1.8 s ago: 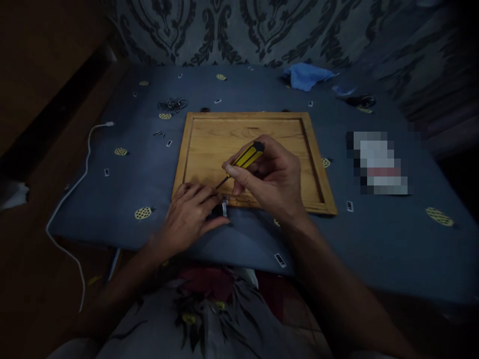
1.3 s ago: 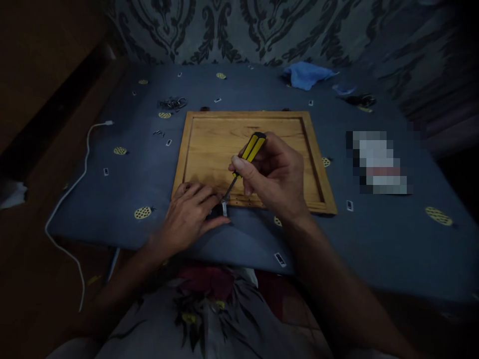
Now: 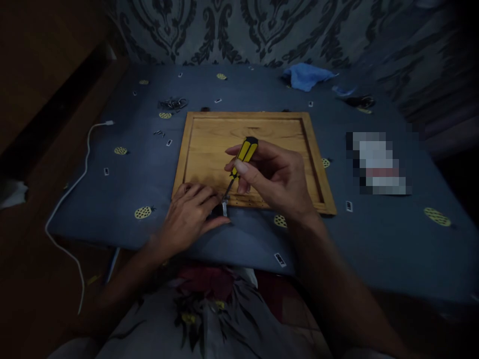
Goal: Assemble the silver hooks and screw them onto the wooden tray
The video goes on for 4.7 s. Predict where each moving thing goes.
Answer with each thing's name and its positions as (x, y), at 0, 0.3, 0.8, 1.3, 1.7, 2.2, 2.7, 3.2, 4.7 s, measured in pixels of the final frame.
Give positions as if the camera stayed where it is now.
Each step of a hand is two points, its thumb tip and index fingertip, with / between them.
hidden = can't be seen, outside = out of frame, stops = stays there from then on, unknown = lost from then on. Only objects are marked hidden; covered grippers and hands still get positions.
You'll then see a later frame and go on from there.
right hand: (226, 165)/(227, 160) (220, 171)/(235, 169) (216, 173)/(236, 168) (223, 160)/(249, 164) (222, 167)/(238, 171) (223, 168)/(242, 172) (222, 168)/(243, 173) (222, 169)/(242, 174) (225, 161)/(248, 168)

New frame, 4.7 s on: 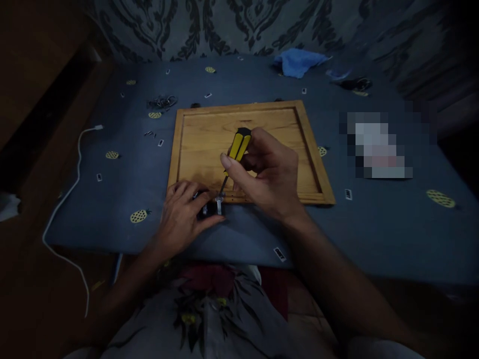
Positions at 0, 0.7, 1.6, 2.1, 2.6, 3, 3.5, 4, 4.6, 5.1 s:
yellow and black screwdriver: (235, 153) (226, 158) (231, 163) (232, 159) (232, 165) (232, 169) (227, 169) (236, 157) (237, 157) (232, 156)
right hand: (213, 159)/(238, 164) (210, 168)/(220, 167) (206, 172)/(229, 171) (207, 166)/(232, 168) unknown

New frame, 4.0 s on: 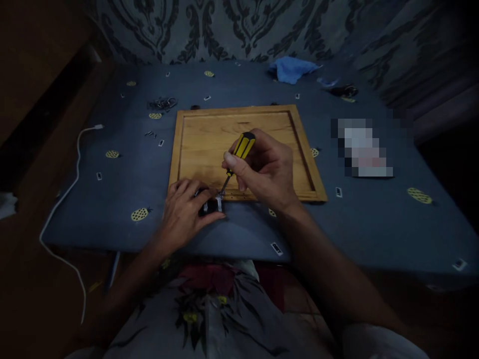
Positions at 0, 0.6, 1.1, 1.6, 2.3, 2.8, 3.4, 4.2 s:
yellow and black screwdriver: (239, 155) (239, 154) (234, 154) (236, 153) (247, 145) (239, 152) (234, 154) (233, 160)
right hand: (216, 158)/(236, 161) (215, 158)/(233, 161) (224, 159)/(220, 158) (217, 161)/(229, 159) (224, 150)/(245, 158) (217, 160)/(235, 163) (222, 160)/(226, 169) (214, 167)/(230, 172)

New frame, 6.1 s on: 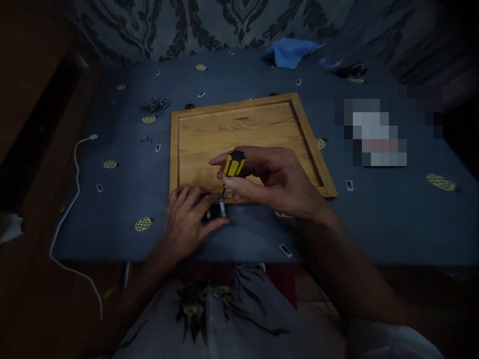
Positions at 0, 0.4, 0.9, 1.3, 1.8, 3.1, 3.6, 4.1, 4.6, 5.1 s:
yellow and black screwdriver: (233, 169) (228, 172) (239, 158) (233, 162) (229, 166) (226, 171) (253, 154) (234, 163) (229, 167) (227, 169)
right hand: (217, 182)/(220, 180) (208, 181)/(229, 182) (215, 163)/(239, 169) (208, 169)/(233, 174) (208, 180)/(229, 177) (207, 181)/(234, 182) (221, 162)/(243, 165) (209, 170)/(238, 174) (206, 178)/(231, 180) (207, 180)/(222, 181)

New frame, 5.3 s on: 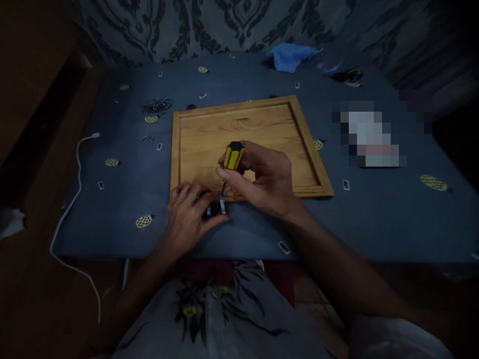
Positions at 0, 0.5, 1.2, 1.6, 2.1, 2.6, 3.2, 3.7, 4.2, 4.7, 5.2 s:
yellow and black screwdriver: (231, 162) (229, 163) (229, 168) (228, 166) (229, 167) (231, 167) (230, 169) (253, 150) (236, 158) (229, 164) (230, 166)
right hand: (212, 171)/(225, 174) (210, 174)/(225, 176) (207, 182)/(225, 178) (208, 183)/(226, 177) (207, 183)/(226, 177) (209, 180)/(218, 176) (207, 185)/(235, 178) (224, 153)/(242, 160) (211, 166)/(237, 170) (207, 179)/(231, 177) (211, 182)/(224, 183)

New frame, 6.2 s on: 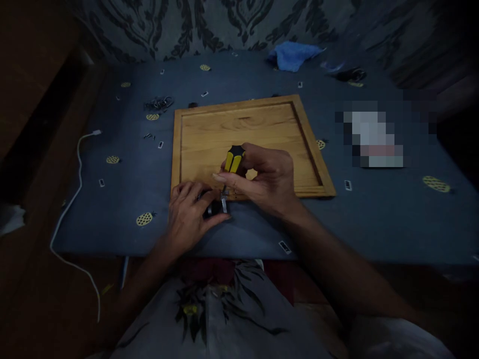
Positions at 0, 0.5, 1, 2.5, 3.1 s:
yellow and black screwdriver: (232, 165) (242, 155) (235, 159) (224, 164) (233, 156)
right hand: (207, 175)/(230, 180) (217, 160)/(233, 168) (213, 164)/(233, 173) (210, 174)/(225, 181) (222, 161)/(234, 171)

